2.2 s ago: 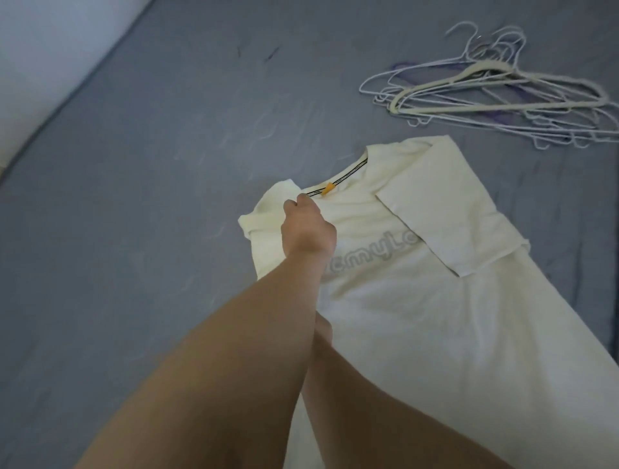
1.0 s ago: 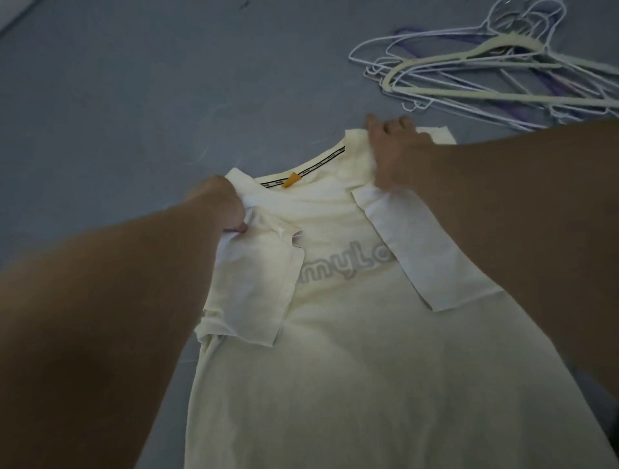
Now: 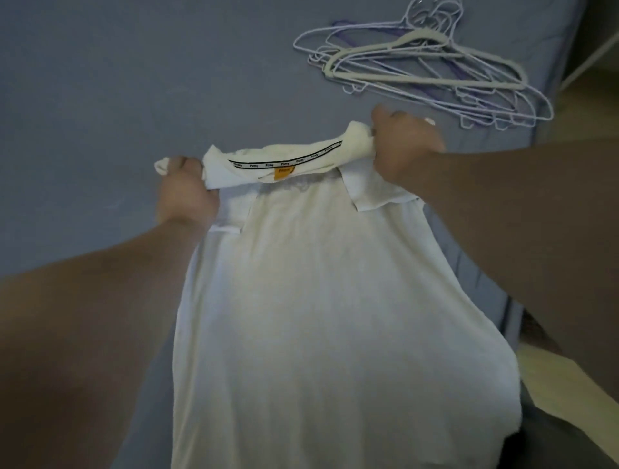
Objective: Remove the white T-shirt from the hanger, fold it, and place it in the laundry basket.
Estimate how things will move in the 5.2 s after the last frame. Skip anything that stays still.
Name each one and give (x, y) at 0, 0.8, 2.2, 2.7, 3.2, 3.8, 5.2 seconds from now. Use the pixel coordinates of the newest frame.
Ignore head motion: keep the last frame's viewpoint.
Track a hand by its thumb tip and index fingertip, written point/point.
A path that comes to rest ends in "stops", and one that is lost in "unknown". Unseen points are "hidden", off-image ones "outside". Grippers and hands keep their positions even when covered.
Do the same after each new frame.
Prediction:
white printed T-shirt: (329, 295) (337, 369) (402, 403) (407, 392) (430, 384) (370, 372) (287, 372)
left hand: (204, 187)/(197, 176) (235, 467)/(234, 447) (457, 243)/(440, 242) (452, 244)/(455, 240) (494, 203)/(508, 210) (376, 217)/(389, 207) (215, 287)/(214, 272)
right hand: (389, 144)/(382, 123) (487, 461)/(476, 432) (519, 410)/(519, 423) (539, 408)/(529, 414) (586, 391)/(582, 407) (362, 460)/(375, 459) (332, 240)/(333, 240)

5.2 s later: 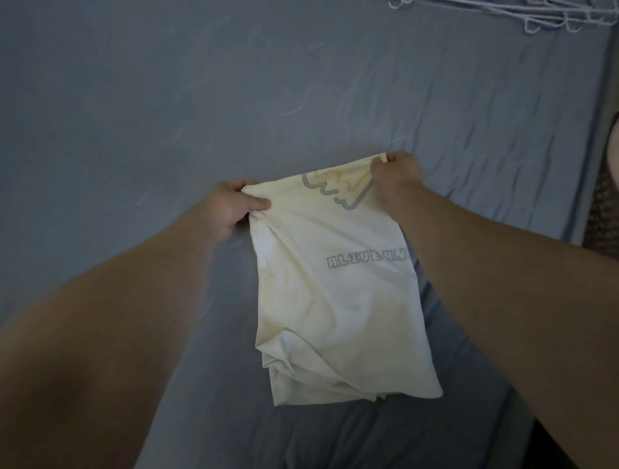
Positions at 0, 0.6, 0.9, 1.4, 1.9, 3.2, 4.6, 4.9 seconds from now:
white printed T-shirt: (339, 285) (334, 281) (334, 285) (338, 296) (331, 297) (340, 269) outside outside
left hand: (270, 208)/(267, 195) (284, 342)/(261, 344) (278, 372)/(274, 390) (261, 293)/(260, 293) (242, 233)/(250, 240) (280, 179)/(282, 167) outside/(608, 130) outside
right hand: (380, 160)/(380, 163) (400, 281)/(417, 289) (411, 304)/(419, 315) (413, 285)/(435, 276) (297, 178)/(282, 172) (389, 159)/(380, 148) outside outside

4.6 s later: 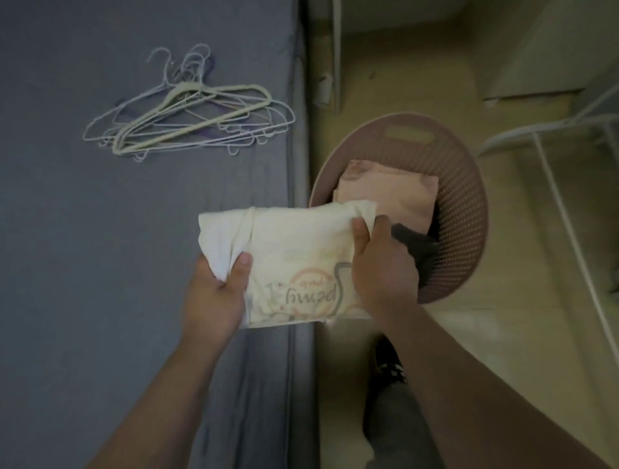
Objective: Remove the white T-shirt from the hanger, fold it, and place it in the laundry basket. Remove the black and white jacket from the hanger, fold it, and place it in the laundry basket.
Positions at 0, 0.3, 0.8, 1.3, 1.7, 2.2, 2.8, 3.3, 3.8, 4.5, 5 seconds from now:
white printed T-shirt: (295, 263) (407, 231) (423, 215) (416, 229) (419, 227) (416, 228) (416, 228) (416, 228) hidden hidden hidden
left hand: (243, 254)/(234, 251) (363, 200)/(341, 199) (428, 157)/(440, 147) (418, 188)/(417, 173) (417, 221)/(447, 196) (426, 217)/(446, 200) outside unknown
right hand: (360, 218)/(369, 226) (489, 195)/(491, 206) (420, 252)/(413, 253) (407, 251)/(410, 280) (395, 243)/(427, 243) (401, 242)/(418, 242) outside unknown

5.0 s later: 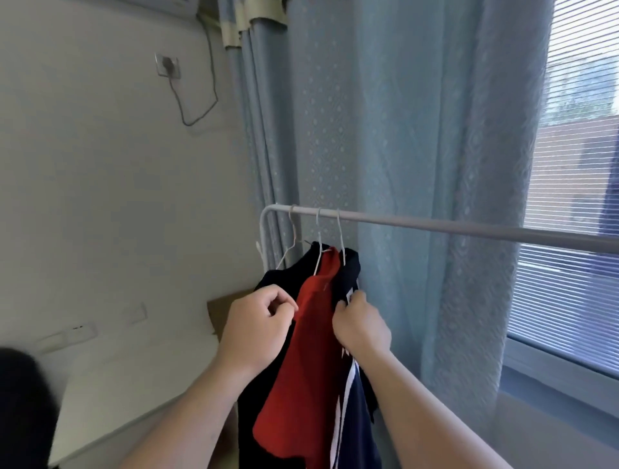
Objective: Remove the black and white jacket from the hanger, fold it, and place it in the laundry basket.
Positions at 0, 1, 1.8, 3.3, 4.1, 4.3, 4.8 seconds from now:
black and white zip jacket: (355, 396) outside outside outside outside outside outside
white wire hanger: (344, 263) (404, 323) outside outside outside outside outside
left hand: (284, 311)/(297, 314) (296, 464)/outside outside unknown
right hand: (346, 302)/(350, 303) outside unknown

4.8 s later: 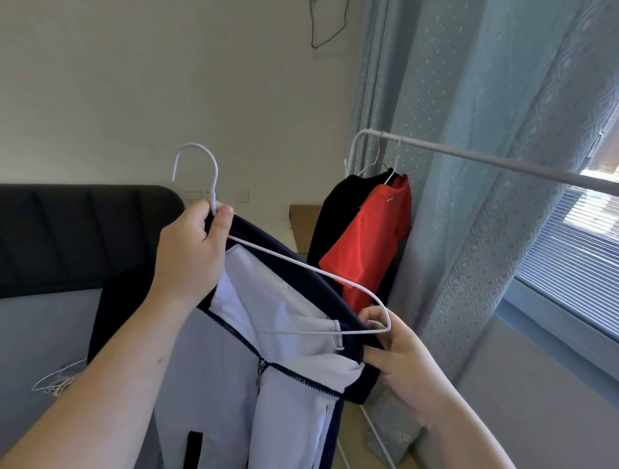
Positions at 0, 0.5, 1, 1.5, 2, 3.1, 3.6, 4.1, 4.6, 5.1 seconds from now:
black and white zip jacket: (251, 382) (248, 386) (250, 383) (205, 388) (131, 401) (7, 391) (61, 347) (68, 351) (67, 368) (11, 397)
white wire hanger: (227, 247) (223, 256) (212, 249) (236, 283) (159, 310) hidden hidden (116, 339) hidden hidden
left hand: (228, 206)/(229, 224) (216, 216)/(220, 232) (204, 211)/(210, 225) (244, 267)/(238, 243) (130, 294)/(153, 263) outside (12, 338)/(26, 325) (20, 356)/(37, 338) (20, 347)/(37, 321) outside
right hand: (349, 354)/(360, 334) (328, 332)/(345, 313) (341, 337)/(340, 317) (386, 275)/(360, 281) (279, 291)/(280, 323) unknown

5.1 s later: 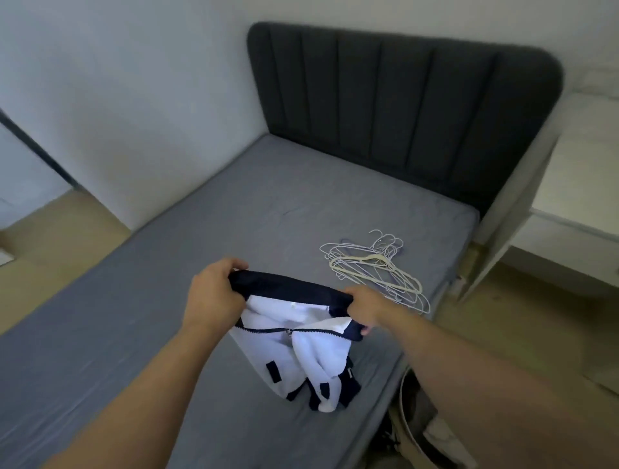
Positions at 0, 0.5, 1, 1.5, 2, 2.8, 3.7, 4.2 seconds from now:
black and white zip jacket: (300, 338) outside outside outside outside outside outside (239, 353)
left hand: (228, 294)/(245, 266) outside outside outside outside outside outside (162, 307)/(130, 303)
right hand: (358, 308)/(334, 304) (183, 422)/(264, 384) outside outside (364, 455)/(343, 453) (355, 460)/(348, 437) outside (293, 267)/(305, 267)

